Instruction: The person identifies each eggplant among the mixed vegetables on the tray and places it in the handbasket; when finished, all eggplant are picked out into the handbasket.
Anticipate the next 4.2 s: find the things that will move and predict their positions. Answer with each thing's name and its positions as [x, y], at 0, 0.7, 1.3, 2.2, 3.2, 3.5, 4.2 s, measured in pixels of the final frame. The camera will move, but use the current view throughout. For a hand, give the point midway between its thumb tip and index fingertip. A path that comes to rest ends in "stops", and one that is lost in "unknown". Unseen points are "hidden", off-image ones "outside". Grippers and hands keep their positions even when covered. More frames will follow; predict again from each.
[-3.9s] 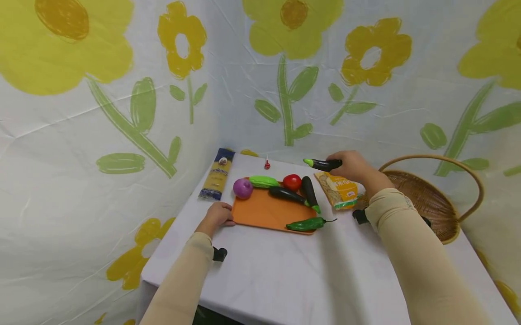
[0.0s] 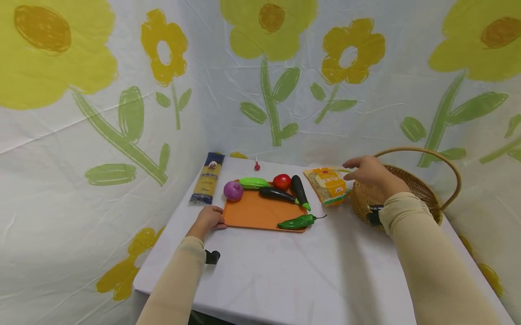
dark eggplant with green stem: [278, 194] [278, 194] [278, 194] [274, 195] [282, 183] [291, 176] [320, 168]
right hand: [344, 172] [304, 176] [282, 188] [274, 196] [281, 184] [292, 177] [321, 169]

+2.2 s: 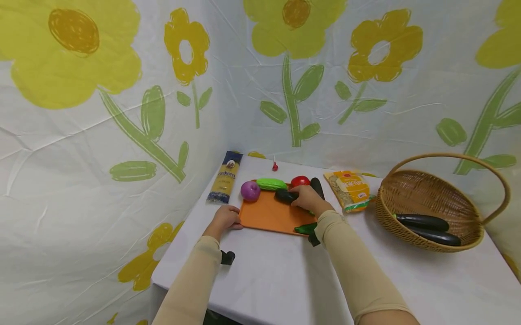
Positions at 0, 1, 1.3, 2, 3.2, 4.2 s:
dark eggplant with green stem: [292, 198] [301, 185] [311, 179] [342, 172] [420, 203] [427, 222]
right hand: [292, 198] [300, 187] [312, 180] [344, 173] [424, 203] [424, 204]

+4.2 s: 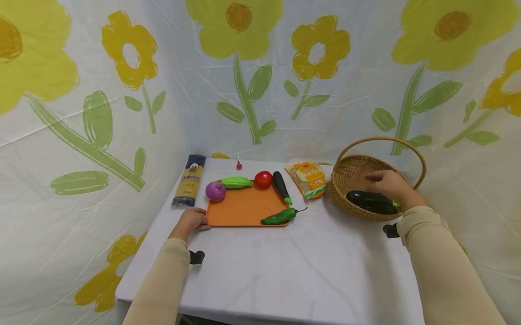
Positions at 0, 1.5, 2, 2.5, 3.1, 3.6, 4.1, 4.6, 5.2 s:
dark eggplant with green stem: [281, 186] [281, 186] [281, 186] [281, 186] [279, 185] [278, 185] [279, 182] [287, 173] [298, 166]
right hand: [365, 183] [295, 169] [280, 176] [277, 180] [280, 185] [280, 188] [283, 182] [288, 177] [299, 170]

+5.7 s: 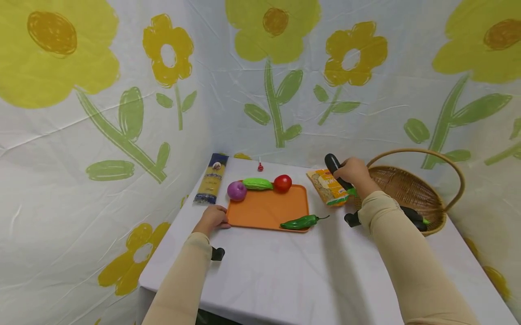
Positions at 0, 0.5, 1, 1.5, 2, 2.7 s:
dark eggplant with green stem: [339, 172] [365, 178] [390, 192] [398, 197] [392, 199] [391, 192]
right hand: [340, 173] [364, 179] [393, 193] [403, 198] stops

